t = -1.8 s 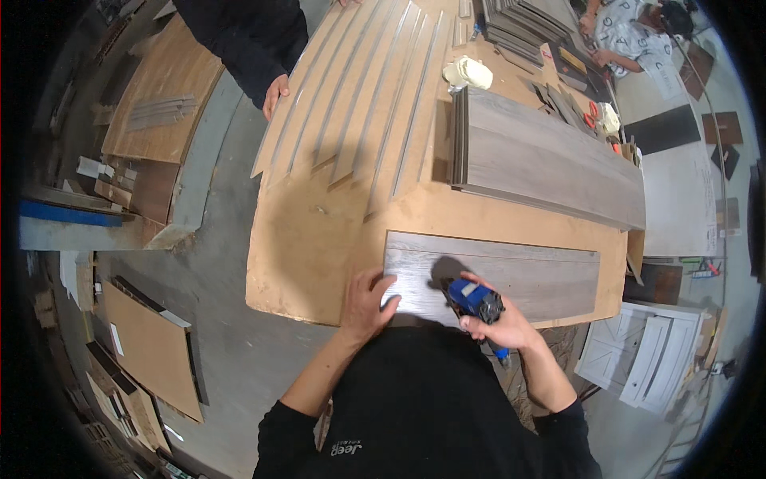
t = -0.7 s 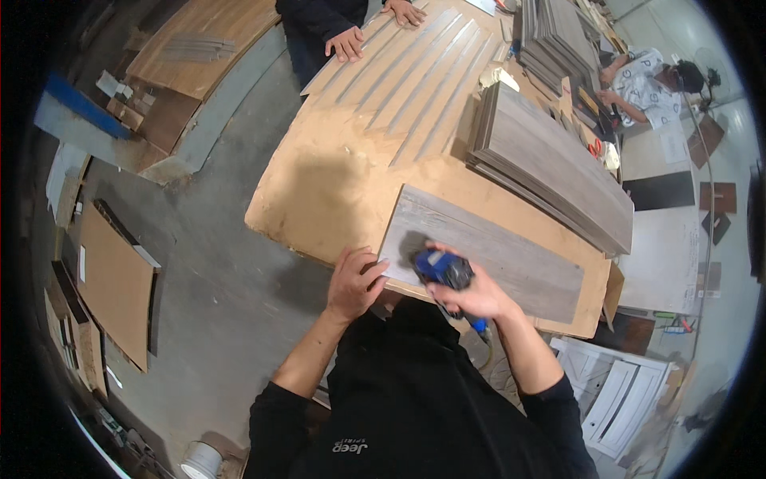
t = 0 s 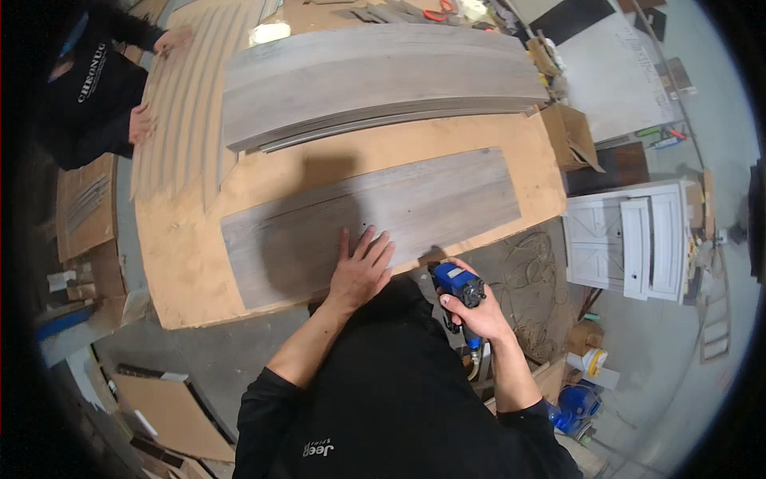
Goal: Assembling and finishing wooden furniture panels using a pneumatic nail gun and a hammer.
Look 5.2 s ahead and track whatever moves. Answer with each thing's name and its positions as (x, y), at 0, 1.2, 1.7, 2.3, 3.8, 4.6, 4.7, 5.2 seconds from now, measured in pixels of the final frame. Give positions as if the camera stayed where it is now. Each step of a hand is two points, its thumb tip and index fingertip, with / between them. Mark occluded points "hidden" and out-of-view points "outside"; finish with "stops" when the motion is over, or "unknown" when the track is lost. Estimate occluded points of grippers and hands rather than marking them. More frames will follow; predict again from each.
blue pneumatic nail gun: (457, 290) (394, 294) (428, 280) (476, 263) (318, 206) (336, 194) (353, 191) (373, 185)
left hand: (388, 270)/(391, 245) (337, 287)/(327, 255) (382, 274)/(384, 243) (414, 263)/(423, 233) (274, 209)/(267, 208) (279, 206)/(272, 207) (277, 207)/(270, 208) (268, 208)/(262, 209)
right hand: (441, 298)/(449, 260) (382, 306)/(383, 265) (415, 288)/(421, 249) (462, 269)/(468, 238) (308, 225)/(313, 196) (330, 210)/(335, 194) (347, 208)/(350, 196) (359, 195)/(368, 188)

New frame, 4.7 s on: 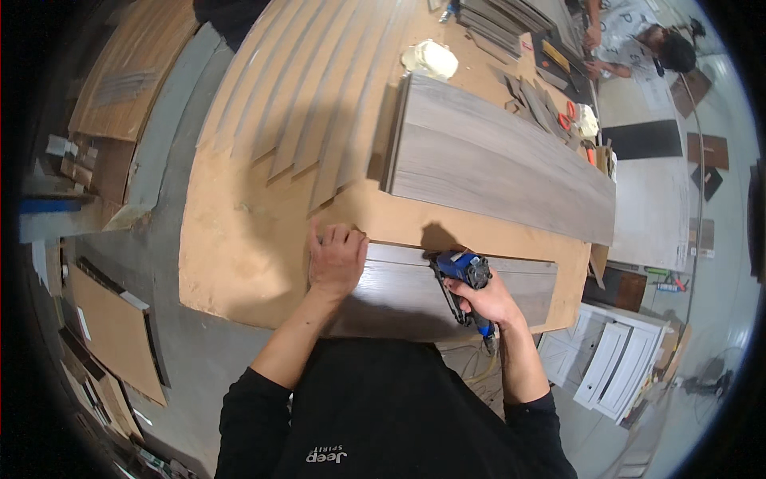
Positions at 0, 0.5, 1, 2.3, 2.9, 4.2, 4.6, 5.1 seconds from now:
blue pneumatic nail gun: (462, 277) (476, 275) (513, 283) (569, 310) (565, 312) (573, 283) stops
gray framed wooden panel: (431, 293) (431, 293) (431, 293) (431, 293) (431, 293) (435, 313) (434, 319) (438, 311)
left hand: (367, 241)/(359, 239) (356, 238)/(349, 235) (346, 235)/(343, 230) (341, 231)/(340, 228) (335, 225)/(332, 222) (271, 310)/(272, 317) (275, 319)/(280, 321) (199, 303)/(203, 302)
right hand: (447, 286)/(449, 272) (460, 277)/(463, 268) (503, 280)/(501, 274) (565, 300)/(559, 303) (559, 303)/(554, 302) (581, 308)/(573, 303) (588, 314)/(582, 312) (564, 299)/(560, 298)

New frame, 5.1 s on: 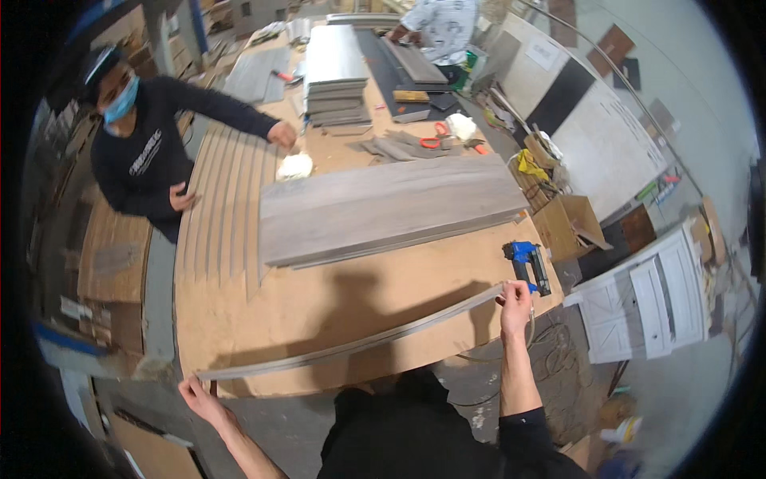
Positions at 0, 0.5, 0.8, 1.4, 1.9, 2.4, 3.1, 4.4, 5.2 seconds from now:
gray framed wooden panel: (365, 344) (365, 340) (345, 363) (218, 367) (404, 275) (424, 293) (416, 293) (373, 308) (401, 303)
orange-handled claw hammer: (480, 148) (480, 148) (480, 148) (483, 167) (558, 204) (540, 298) (510, 290) (500, 278) (520, 270)
left hand: (190, 374)/(194, 375) (227, 359)/(233, 358) (284, 385)/(284, 375) (191, 460)/(154, 417) (393, 298)/(367, 286) (434, 295)/(450, 274) (434, 289)/(449, 271) (413, 300)/(429, 283) (442, 287)/(462, 267)
right hand: (507, 281)/(504, 283) (481, 279)/(478, 282) (521, 218)/(516, 219) (491, 181)/(491, 176) (551, 222)/(545, 222) (534, 297)/(526, 295) (506, 288)/(495, 286) (490, 282)/(488, 272) (515, 268)/(518, 268)

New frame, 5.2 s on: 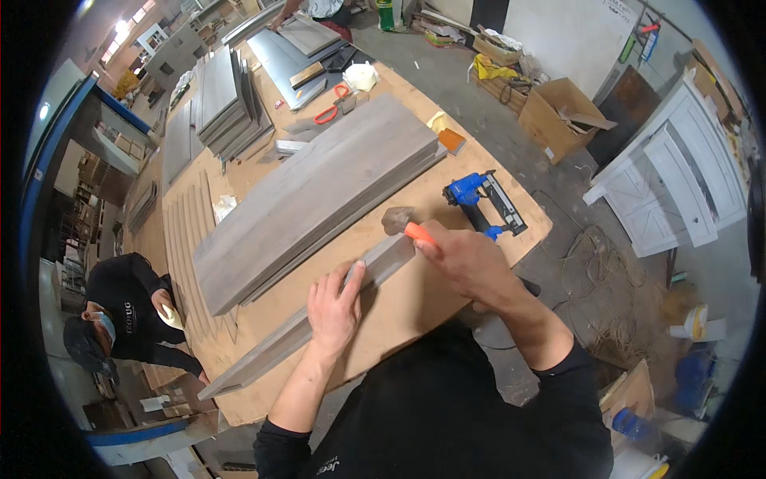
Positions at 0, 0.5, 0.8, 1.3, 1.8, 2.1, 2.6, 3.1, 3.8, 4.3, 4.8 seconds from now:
gray framed wooden panel: (320, 314) (310, 322) (326, 296) (338, 316) (367, 326) (373, 322) (376, 322) (378, 319) (381, 316) (394, 294) (384, 298)
orange-handled claw hammer: (431, 241) (427, 261) (432, 320) (450, 316) (425, 322) (412, 321) (408, 327) (414, 314) (412, 330) (409, 333) (427, 344)
left hand: (354, 285)/(362, 259) (345, 293)/(357, 267) (302, 301)/(306, 280) (315, 288)/(313, 297) (387, 265)/(388, 257) (394, 258)/(397, 254) (393, 261)/(396, 256) (394, 261)/(398, 256) (394, 259)/(396, 249) (414, 257)/(424, 245) (453, 320)/(462, 303)
right hand: (424, 239)/(436, 233) (415, 267)/(426, 262) (425, 324)/(420, 312) (435, 315)/(438, 301) (422, 327)/(416, 307) (414, 327)/(400, 304) (409, 335)/(396, 311) (415, 324)/(412, 300) (415, 339)/(402, 316) (406, 339)/(401, 319) (408, 341)/(411, 331)

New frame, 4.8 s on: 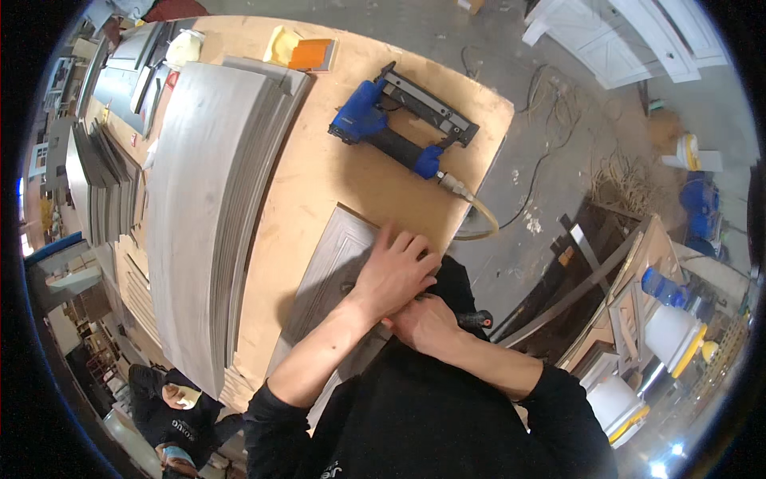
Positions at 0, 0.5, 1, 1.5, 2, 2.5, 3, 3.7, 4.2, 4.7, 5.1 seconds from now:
gray framed wooden panel: (335, 299) (329, 324) (314, 367) (304, 389) (298, 390) (296, 394) (296, 378) (301, 378) (316, 349) (331, 332) (325, 332)
orange-handled claw hammer: (413, 314) (414, 359) (370, 378) (336, 373) (336, 367) (336, 370) (337, 372) (331, 374) (343, 372) (394, 336) (426, 266)
left hand: (428, 279)/(429, 256) (440, 252)/(441, 239) (310, 397)/(294, 400) (313, 406)/(315, 407) (274, 382)/(265, 386) (268, 385)/(257, 378) (279, 389)/(270, 382) (319, 413)/(311, 412) (318, 416)/(305, 416) (310, 322)/(290, 312) (351, 236)/(324, 226)
right hand: (390, 321)/(388, 307) (415, 370)/(399, 353) (389, 360)/(371, 350) (349, 358)/(341, 347) (352, 348)/(346, 335) (358, 346)/(350, 341) (354, 357)/(349, 350) (342, 360)/(340, 352) (351, 369)/(338, 359) (389, 340)/(378, 321) (423, 272)/(414, 250)

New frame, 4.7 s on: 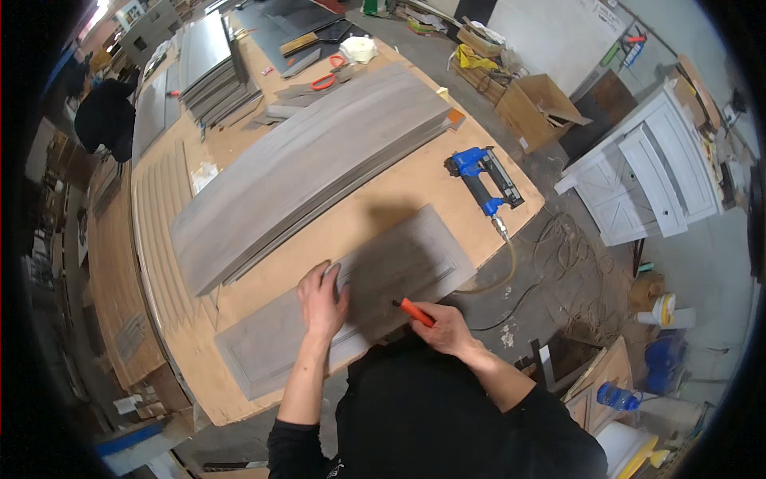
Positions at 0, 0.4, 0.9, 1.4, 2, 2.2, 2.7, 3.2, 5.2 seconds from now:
gray framed wooden panel: (357, 302) (363, 291) (377, 275) (374, 279) (358, 286) (354, 288) (348, 302) (350, 302) (344, 313)
orange-handled claw hammer: (421, 315) (467, 269) (475, 241) (472, 148) (496, 97) (449, 78) (427, 86) (434, 90) hidden
left hand: (342, 286)/(335, 266) (416, 235)/(402, 219) (436, 229)/(410, 217) (431, 228)/(415, 219) (432, 222)/(418, 214) (432, 220)/(416, 214) (435, 222)/(416, 213) (436, 236)/(409, 217) (234, 354)/(228, 362)
right hand: (413, 320)/(409, 303) (462, 274)/(461, 258) (471, 246)/(469, 230) (471, 157)/(461, 150) (495, 112)/(485, 102) (454, 83)/(443, 73) (459, 91)/(456, 87) (468, 188)/(471, 148) (436, 232)/(443, 211)

